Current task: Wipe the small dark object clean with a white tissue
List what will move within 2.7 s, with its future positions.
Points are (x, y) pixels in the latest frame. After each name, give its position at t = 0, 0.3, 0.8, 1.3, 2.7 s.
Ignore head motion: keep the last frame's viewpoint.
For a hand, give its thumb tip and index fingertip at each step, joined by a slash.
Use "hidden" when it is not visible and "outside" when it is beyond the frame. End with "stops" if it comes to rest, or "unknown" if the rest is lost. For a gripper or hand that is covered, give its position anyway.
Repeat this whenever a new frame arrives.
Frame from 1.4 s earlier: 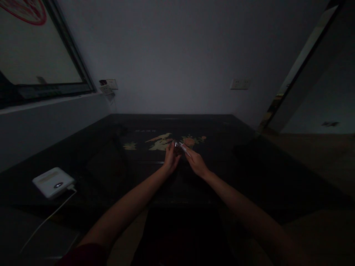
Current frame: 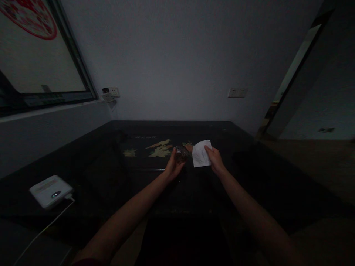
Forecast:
small dark glassy object: (181, 154) (186, 156) (191, 156) (204, 148) (211, 152)
white tissue: (201, 154) (208, 156) (215, 172) stops
left hand: (175, 149)/(181, 150) (180, 150)/(187, 152) (195, 158)/(190, 150) (212, 154)/(203, 145) (218, 158)/(209, 145)
right hand: (204, 145)/(202, 148) (210, 151)/(209, 149) (220, 164)/(217, 156) (219, 165)/(215, 157) (223, 164)/(219, 158)

